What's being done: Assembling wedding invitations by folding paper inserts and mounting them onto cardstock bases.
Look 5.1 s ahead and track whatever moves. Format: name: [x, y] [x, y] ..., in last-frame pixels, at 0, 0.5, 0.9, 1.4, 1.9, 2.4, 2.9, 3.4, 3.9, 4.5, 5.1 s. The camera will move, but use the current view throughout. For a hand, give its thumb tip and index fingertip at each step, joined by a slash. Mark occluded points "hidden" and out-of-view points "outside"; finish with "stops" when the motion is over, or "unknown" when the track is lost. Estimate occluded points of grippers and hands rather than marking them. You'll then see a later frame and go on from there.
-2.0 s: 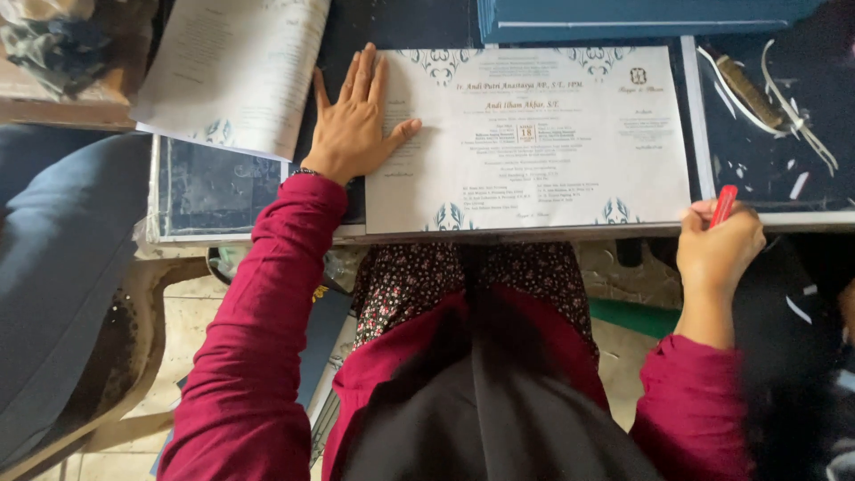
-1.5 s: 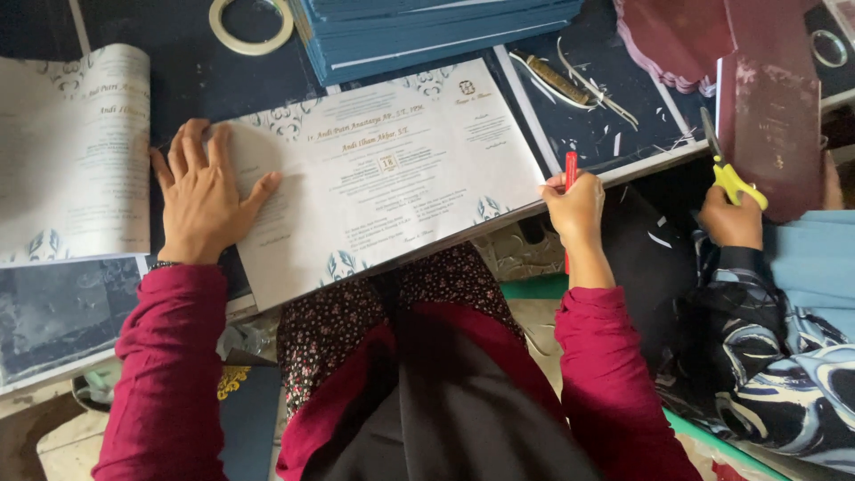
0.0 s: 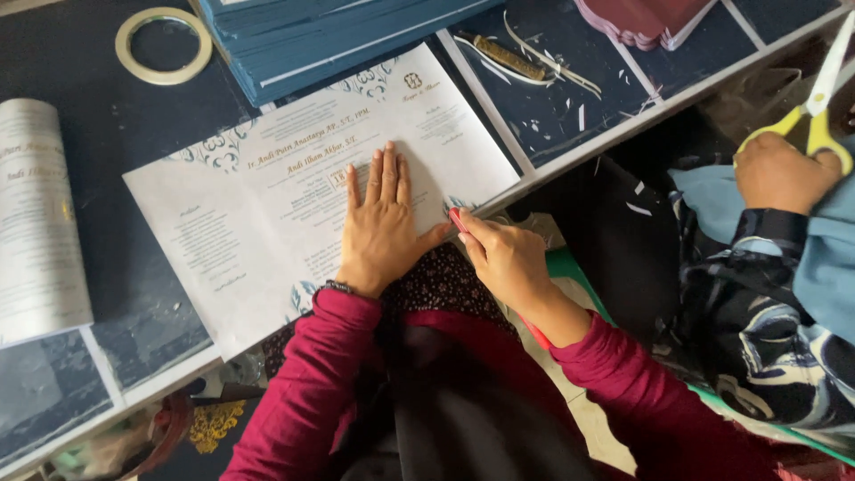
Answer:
white printed invitation on blue backing: [321, 194] [324, 191] [332, 189] [328, 188] [339, 185] [337, 188] [339, 184] [331, 187] [309, 190] [306, 193] [315, 195]
red creasing stick: [505, 283] [412, 139] [496, 261] [476, 230] [510, 284] [419, 129] [463, 211] [432, 272] [322, 271] [335, 290] [360, 369]
left hand: [451, 231]/[402, 160] [449, 226]/[400, 154] [455, 229]/[396, 161] [452, 234]/[395, 160] [314, 229]/[284, 221] [238, 299]/[190, 286] [198, 272]/[191, 283] [191, 273]/[180, 284] [192, 280]/[180, 292] stops
right hand: [465, 239]/[459, 216] [375, 90]/[372, 91] [457, 218]/[453, 204] [429, 179]/[425, 170] [478, 242]/[469, 223] [380, 83]/[367, 77] [435, 173]/[427, 154] [406, 219]/[387, 202] [276, 229]/[277, 218] [283, 247]/[282, 233] [320, 323]/[310, 296]

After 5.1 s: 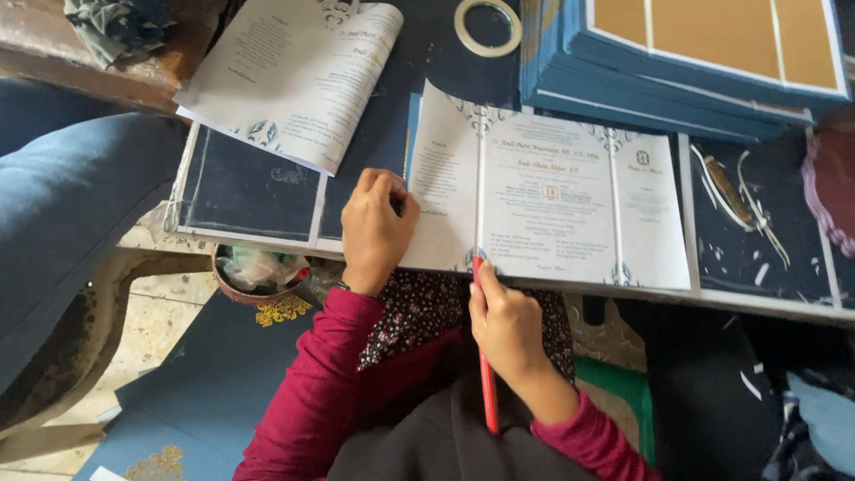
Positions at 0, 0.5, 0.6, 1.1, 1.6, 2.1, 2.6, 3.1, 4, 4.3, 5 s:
white printed invitation on blue backing: [548, 195] [554, 196] [551, 202] [551, 202] [549, 207] [540, 204] [528, 205] [531, 206] [529, 205] stops
red creasing stick: [485, 347] [479, 290] [474, 235] [630, 289] [681, 310] [721, 304] [703, 247] [679, 178] [621, 260] [611, 174] [563, 150]
left hand: [406, 199]/[397, 201] [406, 197]/[400, 198] [402, 200]/[395, 200] [406, 198]/[401, 201] [407, 205]/[404, 207] [399, 178]/[383, 187] [388, 189]/[382, 189] [394, 193]/[388, 192] [396, 192]/[382, 193] stops
right hand: [477, 290]/[481, 265] [474, 238]/[476, 205] [473, 177]/[476, 157] [654, 243]/[647, 234] [684, 291]/[687, 276] [678, 272]/[669, 256] [660, 218]/[660, 225] [646, 148]/[640, 142] [574, 250]/[568, 251] [568, 153]/[570, 154] [516, 133]/[514, 124]

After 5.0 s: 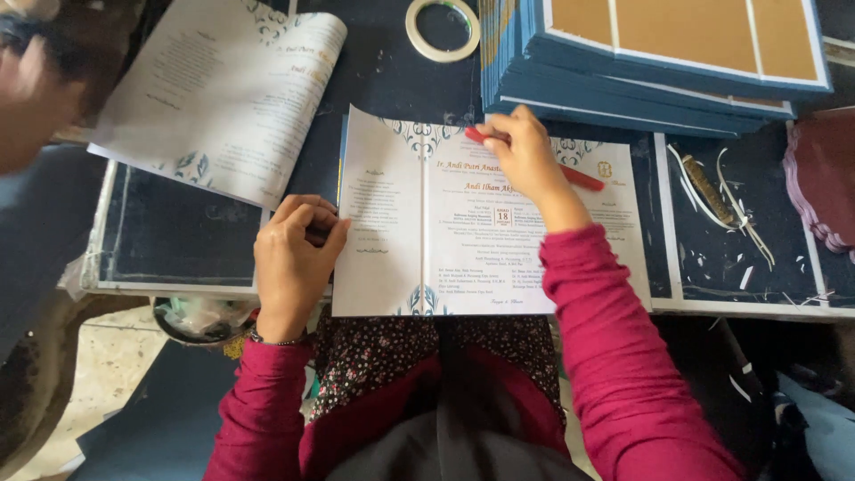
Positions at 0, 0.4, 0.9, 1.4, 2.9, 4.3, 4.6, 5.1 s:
red creasing stick: [534, 159] [501, 281] [462, 282] [448, 191] [430, 171] [413, 153] [487, 229] [622, 367]
left hand: [347, 223]/[334, 227] [348, 223]/[335, 228] [346, 225]/[334, 231] [342, 227]/[326, 213] [347, 227]/[340, 213] [286, 225]/[291, 201] [298, 219]/[307, 199] [342, 220]/[347, 199]
right hand: [484, 143]/[480, 134] [438, 277]/[464, 287] [403, 278]/[410, 285] [396, 184]/[397, 180] [364, 164]/[362, 154] [391, 142]/[377, 118] [364, 261]/[347, 260] [620, 319]/[623, 295]

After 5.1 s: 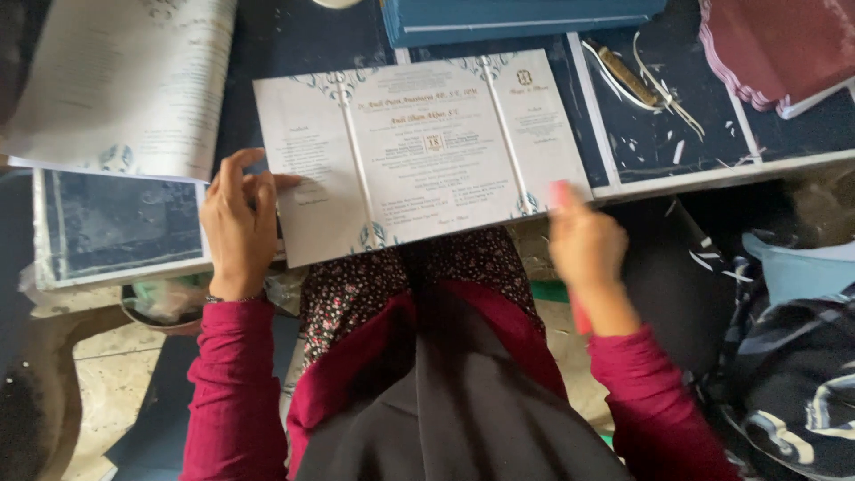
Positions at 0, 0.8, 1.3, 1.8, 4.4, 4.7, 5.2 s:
white printed invitation on blue backing: [425, 152] [435, 145] [440, 136] [426, 139] outside [217, 390] [217, 390]
red creasing stick: [572, 257] [613, 228] [612, 141] [564, 94] hidden hidden [647, 158]
left hand: [265, 175]/[263, 154] [271, 167]/[268, 157] [266, 166]/[267, 156] [245, 203]/[227, 172] outside outside [457, 7]/outside
right hand: [561, 213]/[560, 190] [610, 197]/[604, 176] [570, 116]/[560, 110] [555, 95]/[542, 84] unknown

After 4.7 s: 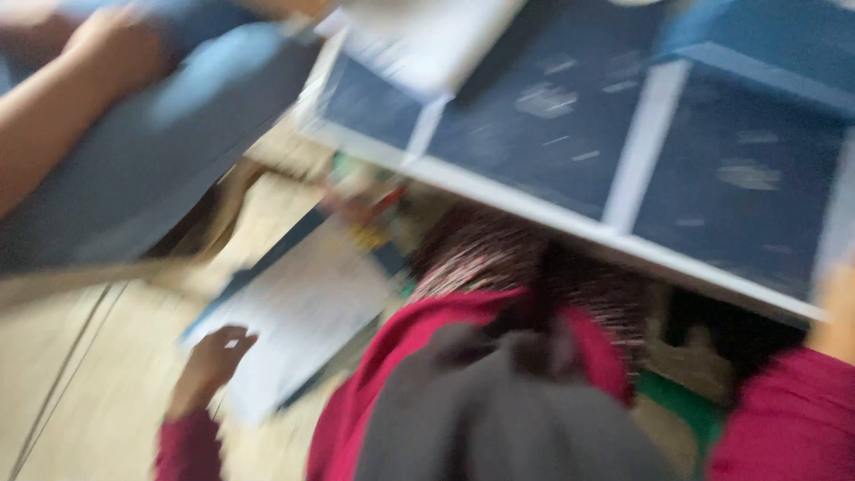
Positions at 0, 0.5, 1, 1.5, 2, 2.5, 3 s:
red creasing stick: hidden outside outside outside outside [834, 321] [836, 298]
brown cardstock base with blue border: hidden outside outside outside outside [692, 176] [682, 175]
left hand: [255, 337]/[247, 335] [780, 64]/[786, 51] [830, 21]/[838, 1] [824, 13]/outside [846, 54]/[835, 44] [571, 245]/[581, 216] [527, 227]/[536, 224]
right hand: [847, 261]/[845, 260] outside outside outside [853, 259]/outside [824, 269]/[826, 273] [791, 275]/[817, 269]

